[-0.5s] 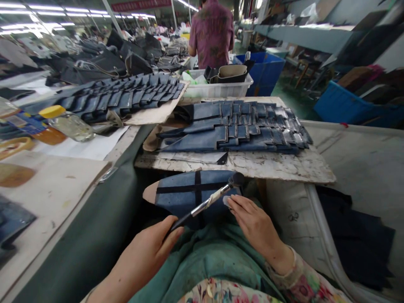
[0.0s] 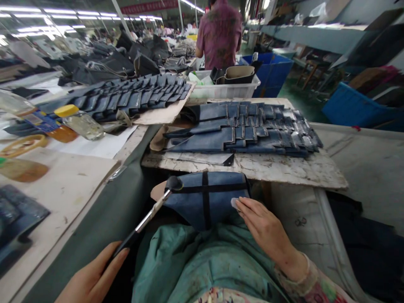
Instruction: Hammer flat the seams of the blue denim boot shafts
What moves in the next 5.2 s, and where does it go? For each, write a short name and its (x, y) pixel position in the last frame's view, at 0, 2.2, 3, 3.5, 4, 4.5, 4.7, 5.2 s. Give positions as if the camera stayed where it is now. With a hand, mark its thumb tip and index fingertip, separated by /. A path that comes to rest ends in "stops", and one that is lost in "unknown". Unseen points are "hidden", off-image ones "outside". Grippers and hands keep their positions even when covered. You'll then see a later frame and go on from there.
small black-handled hammer: (151, 215) (212, 163) stops
blue denim boot shaft: hidden hidden (210, 130) (212, 137) (213, 62) (167, 6) (161, 94) (161, 166)
small whitish flat tool: (235, 203) hidden (234, 147) (218, 133) (229, 122) (251, 100) (268, 82) (198, 117)
left hand: (123, 249)/(124, 246) (187, 173)/(191, 166) (201, 149)/(202, 142) (210, 128)/(208, 125) (191, 39)/(186, 47) outside (54, 97)/(69, 90) (130, 197)/(132, 186)

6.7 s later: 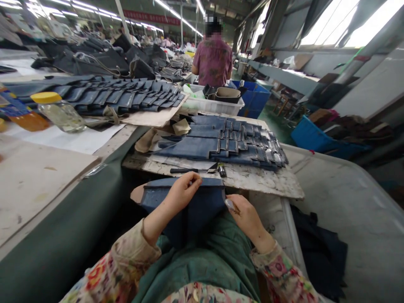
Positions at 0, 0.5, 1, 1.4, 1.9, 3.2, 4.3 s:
blue denim boot shaft: (188, 209) (188, 208) (176, 201) stops
small whitish flat tool: (230, 205) (238, 196) (217, 207) (229, 198) (257, 192) (240, 195) (221, 189)
left hand: (202, 182)/(199, 187) (209, 190)/(211, 190) (215, 201)/(219, 198) (219, 205)/(222, 197) (211, 195)/(217, 187) (217, 199)/(223, 192) (211, 201)/(217, 192)
right hand: (229, 204)/(224, 202) (232, 196)/(227, 192) (224, 199)/(216, 194) (231, 195)/(227, 192) (246, 191)/(248, 195) (235, 197)/(233, 185) (225, 196)/(219, 189)

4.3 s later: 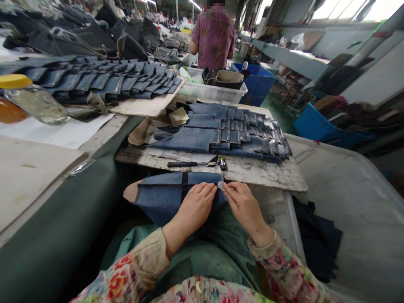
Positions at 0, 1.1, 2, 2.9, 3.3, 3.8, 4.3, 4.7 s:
blue denim boot shaft: (175, 199) (183, 204) (184, 204) (186, 205) (183, 209) (180, 209) (171, 211) (169, 214)
small whitish flat tool: (222, 186) (191, 189) (187, 190) (195, 190) (189, 189) (174, 188) (156, 189) (136, 187)
left hand: (211, 199)/(217, 189) (174, 202)/(177, 189) (173, 202)/(184, 191) (176, 201)/(186, 190) (171, 201)/(181, 189) (161, 203)/(169, 190) (146, 203)/(153, 190) (136, 202)/(136, 189)
right hand: (226, 193)/(220, 186) (194, 196)/(190, 189) (191, 192)/(186, 190) (201, 195)/(194, 190) (196, 194)/(188, 188) (178, 192)/(173, 188) (161, 194)/(154, 190) (141, 194)/(135, 191)

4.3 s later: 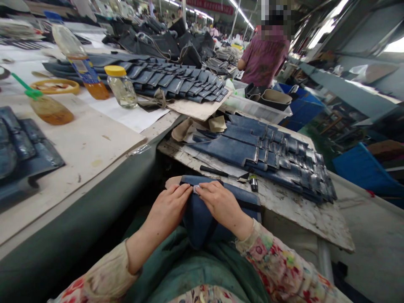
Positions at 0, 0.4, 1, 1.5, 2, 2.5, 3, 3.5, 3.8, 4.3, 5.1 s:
small black-handled hammer: (229, 176) (229, 176) (229, 176) (234, 174) (207, 180) (195, 198) (188, 211) (173, 202) (172, 205) (174, 201) (236, 206)
blue denim boot shaft: (205, 215) (202, 217) (216, 210) stops
small whitish flat tool: (197, 189) (180, 182) (229, 201) (237, 208) (241, 215) (242, 216) (242, 217) (243, 214) (243, 215) (245, 215) (250, 225)
left hand: (186, 200)/(193, 189) (178, 195)/(179, 183) (202, 175)/(202, 173) (225, 174)/(225, 169) (194, 195)/(187, 195) (174, 224)/(169, 226) (165, 233)/(161, 235) (154, 234)/(152, 229) (148, 234)/(145, 229) (151, 232)/(150, 224) (224, 214)/(214, 211)
right hand: (201, 196)/(194, 190) (185, 190)/(179, 185) (235, 211)/(227, 200) (242, 219)/(235, 208) (247, 228)/(239, 214) (248, 228)/(240, 215) (249, 229)/(242, 215) (249, 229)/(242, 215) (250, 230)/(243, 215) (251, 231)/(244, 216) (257, 240)/(250, 223)

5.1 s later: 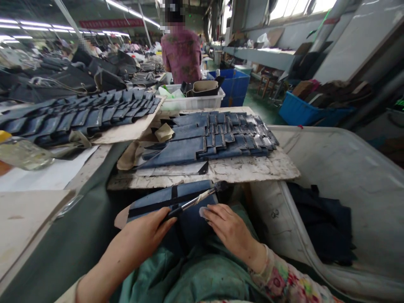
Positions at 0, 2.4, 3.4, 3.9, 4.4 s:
small black-handled hammer: (193, 202) (201, 175) stops
blue denim boot shaft: (180, 151) (180, 151) (162, 113) (172, 91) (41, 140)
small whitish flat tool: (203, 212) hidden (248, 185) (233, 160) (198, 103)
left hand: (173, 219)/(170, 220) (176, 192)/(180, 187) (149, 112)/(149, 114) (80, 40)/(96, 53) outside

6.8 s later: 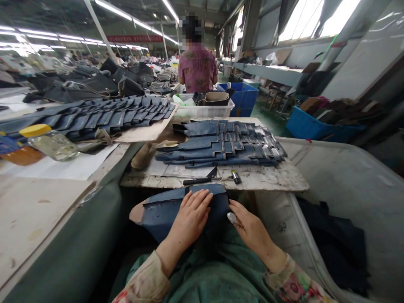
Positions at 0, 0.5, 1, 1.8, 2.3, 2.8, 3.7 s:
blue denim boot shaft: (177, 214) (177, 214) (176, 215) (176, 214) (183, 213) (181, 209) (185, 213)
small whitish flat tool: (232, 218) (232, 220) (233, 219) (233, 221) (243, 218) (224, 195) (194, 200)
left hand: (207, 209)/(213, 196) (210, 213)/(215, 198) (208, 213)/(212, 201) (211, 205)/(214, 199) (223, 206)/(227, 196) (216, 207)/(220, 198) (180, 217)/(184, 204)
right hand: (235, 218)/(227, 208) (238, 220)/(226, 206) (238, 220)/(227, 207) (241, 222)/(227, 208) (240, 218)/(233, 203) (230, 202)/(222, 193) (198, 208)/(192, 200)

